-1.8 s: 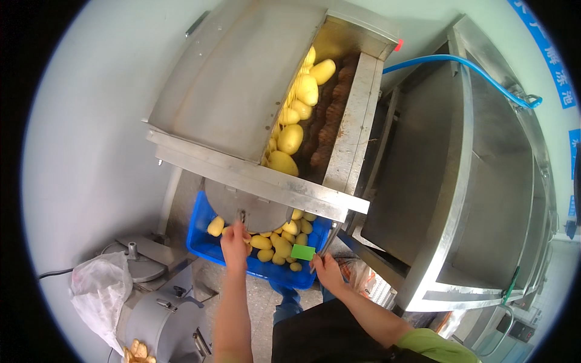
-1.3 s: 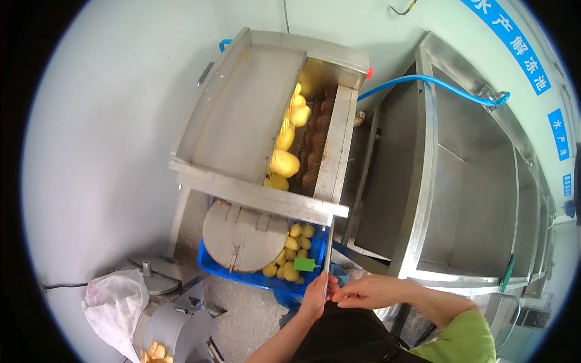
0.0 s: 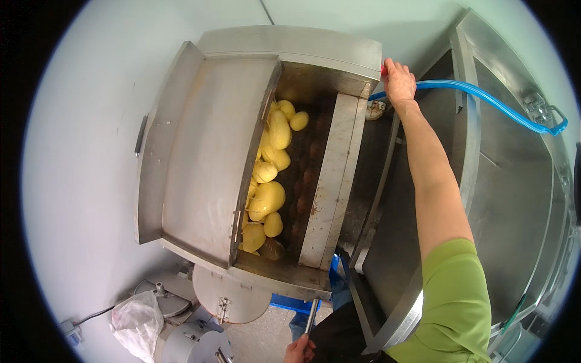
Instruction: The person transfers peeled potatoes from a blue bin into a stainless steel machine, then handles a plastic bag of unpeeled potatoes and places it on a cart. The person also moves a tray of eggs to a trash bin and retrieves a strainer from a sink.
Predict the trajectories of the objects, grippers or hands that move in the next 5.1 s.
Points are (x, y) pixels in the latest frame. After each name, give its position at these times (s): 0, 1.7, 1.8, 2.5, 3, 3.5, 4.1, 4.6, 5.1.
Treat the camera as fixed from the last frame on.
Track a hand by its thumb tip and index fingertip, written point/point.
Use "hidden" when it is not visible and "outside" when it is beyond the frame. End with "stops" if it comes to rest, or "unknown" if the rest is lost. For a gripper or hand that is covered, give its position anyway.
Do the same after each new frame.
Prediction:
steel lever handle: (311, 319) (316, 321) (317, 321) (316, 327) (319, 327) (319, 332) (315, 326) stops
pile of peeled potatoes: (269, 177) (269, 186) (268, 187) (292, 166) (274, 175) (275, 178) (270, 182) (274, 187) (270, 181)
right hand: (388, 75)/(388, 68) (253, 210)/(254, 202) (257, 203)/(257, 195) (273, 110)/(272, 100) (263, 125)/(265, 121) (271, 128)/(273, 127) (254, 171)/(256, 161) (244, 227)/(248, 223) (261, 165)/(261, 156)

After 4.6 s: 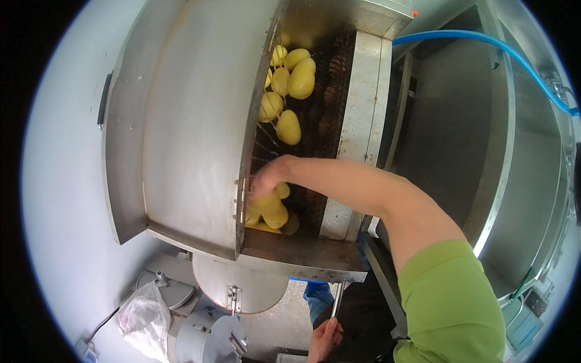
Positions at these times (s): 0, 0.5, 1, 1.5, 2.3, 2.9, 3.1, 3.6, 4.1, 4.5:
pile of peeled potatoes: (280, 145) (273, 139) (274, 151) (269, 145) (270, 150) (275, 153) (279, 163) (268, 148) (278, 129) (277, 167)
right hand: (246, 198)/(249, 192) (259, 121)/(259, 112) (238, 151)/(244, 146) (251, 156)/(256, 159) (262, 91)/(258, 74) (250, 144)/(255, 124) (250, 164)/(256, 146) (269, 112)/(272, 109) (274, 74)/(272, 66) (256, 140)/(253, 129)

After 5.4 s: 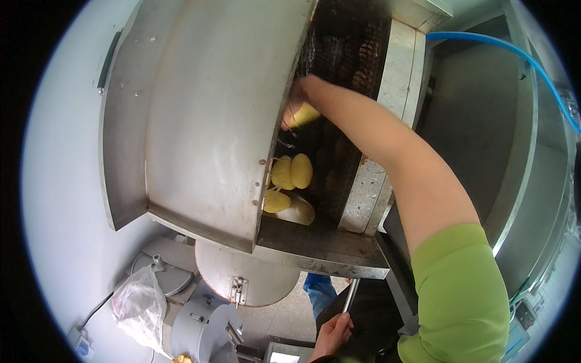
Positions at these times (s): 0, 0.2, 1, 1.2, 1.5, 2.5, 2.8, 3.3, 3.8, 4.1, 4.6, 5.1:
round steel hatch door: (246, 274) (246, 275) (247, 274) (247, 275) (247, 271) (281, 181) (282, 183) (275, 185) (272, 187) (274, 186) (275, 184) (286, 170)
steel lever handle: (350, 299) (352, 298) (350, 301) (350, 304) (348, 302) (332, 265) stops
pile of peeled potatoes: (289, 168) (286, 173) (285, 194) (301, 173) (279, 197) hidden hidden hidden hidden hidden hidden hidden
left hand: (345, 314)/(350, 325) (347, 314)/(352, 326) (345, 311)/(352, 322) (346, 311)/(352, 323) (348, 310)/(352, 320) (299, 322)/(301, 320) (303, 322)/(305, 321) (302, 322)/(305, 320) (301, 321)/(304, 319) (301, 321)/(303, 319) (300, 319)/(302, 318) (295, 320)/(298, 318)
right hand: (290, 131)/(287, 112) (275, 161)/(271, 143) (263, 191)/(267, 182) (266, 184)/(266, 175) (276, 197)/(280, 191) (276, 199)/(271, 199) (272, 188)/(265, 191) (269, 195)/(266, 201) (270, 199)/(266, 200) (269, 193)/(265, 194) (273, 186)/(270, 191) (283, 178)/(286, 181)

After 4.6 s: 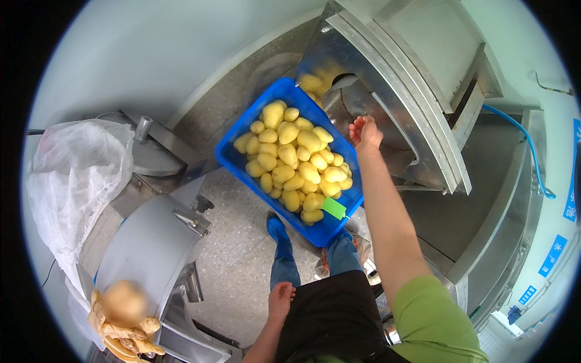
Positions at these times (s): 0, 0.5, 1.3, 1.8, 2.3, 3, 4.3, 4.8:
orange-striped plastic potato sack: (356, 250) (356, 250) (356, 250) (356, 250) (356, 250) (356, 250) (373, 278) (379, 285)
left hand: (290, 286)/(292, 286) (285, 286)/(286, 285) (271, 288)/(273, 288) (279, 292)/(280, 292) (277, 291)/(278, 290) (283, 292)/(283, 291) (342, 278)/(345, 269) (363, 270)/(359, 263)
right hand: (365, 117)/(358, 120) (364, 120)/(360, 125) (368, 112)/(362, 119) (362, 115)/(355, 119) (362, 111)/(356, 116) (346, 130)/(356, 121) (350, 283)/(350, 280) (347, 299)/(341, 297)

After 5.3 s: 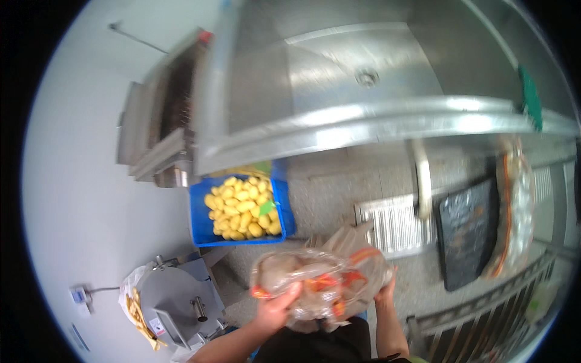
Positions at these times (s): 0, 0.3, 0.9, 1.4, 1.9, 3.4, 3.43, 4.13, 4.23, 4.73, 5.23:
orange-striped plastic potato sack: (325, 280) (194, 300) (100, 110) (153, 91) (155, 90) (131, 90) (126, 85) (173, 83) (190, 85) (189, 83) (174, 89)
left hand: (292, 284)/(292, 270) (76, 303)/(85, 283) unknown
right hand: (400, 266)/(379, 258) (427, 275)/(381, 244) (217, 28)/(204, 54) (193, 51)/(185, 69) (149, 45)/(146, 63) (169, 57)/(178, 57) (163, 48)/(172, 51) (196, 42)/(194, 46) (202, 49)/(198, 56) (187, 45)/(195, 55) (163, 64)/(170, 67)

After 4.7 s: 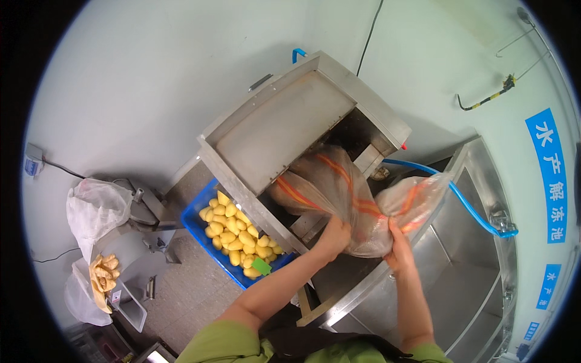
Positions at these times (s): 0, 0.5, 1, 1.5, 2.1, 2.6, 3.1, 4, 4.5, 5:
orange-striped plastic potato sack: (345, 198) (333, 188) (352, 180) (353, 193) (355, 178) (348, 180) (354, 179) (338, 179) (385, 191) (403, 187)
left hand: (345, 224)/(344, 213) (358, 226)/(358, 216) (376, 211)/(373, 207) (306, 188)/(315, 199) (314, 197)/(325, 209) (367, 203)/(369, 214) (343, 190)/(350, 210) (393, 193)/(383, 200) (328, 211)/(336, 209) (349, 193)/(348, 178)
right hand: (393, 219)/(381, 217) (368, 186)/(362, 182) (402, 174)/(398, 167) (419, 203)/(418, 191) (393, 147)/(388, 142) (402, 130)/(397, 128) (406, 130)/(402, 128) (356, 194)/(356, 174) (426, 179)/(420, 170) (452, 179)/(446, 172)

